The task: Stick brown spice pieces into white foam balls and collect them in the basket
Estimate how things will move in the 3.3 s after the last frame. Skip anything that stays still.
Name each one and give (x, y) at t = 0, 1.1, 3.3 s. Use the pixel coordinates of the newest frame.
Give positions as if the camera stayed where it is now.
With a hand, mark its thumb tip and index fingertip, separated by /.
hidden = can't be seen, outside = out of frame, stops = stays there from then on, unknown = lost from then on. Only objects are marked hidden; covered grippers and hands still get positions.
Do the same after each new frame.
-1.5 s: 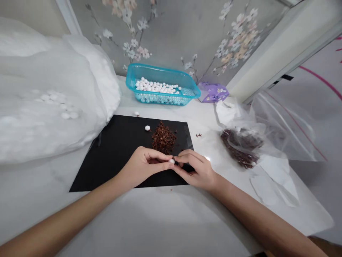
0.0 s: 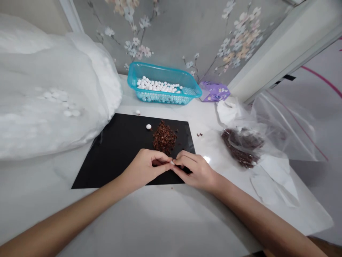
white foam ball: (172, 163) (171, 159) (146, 131)
left hand: (174, 166)/(175, 165) (174, 160)/(173, 159) (137, 128)/(134, 122)
right hand: (174, 166)/(176, 169) (174, 162)/(171, 158) (178, 151)/(177, 152)

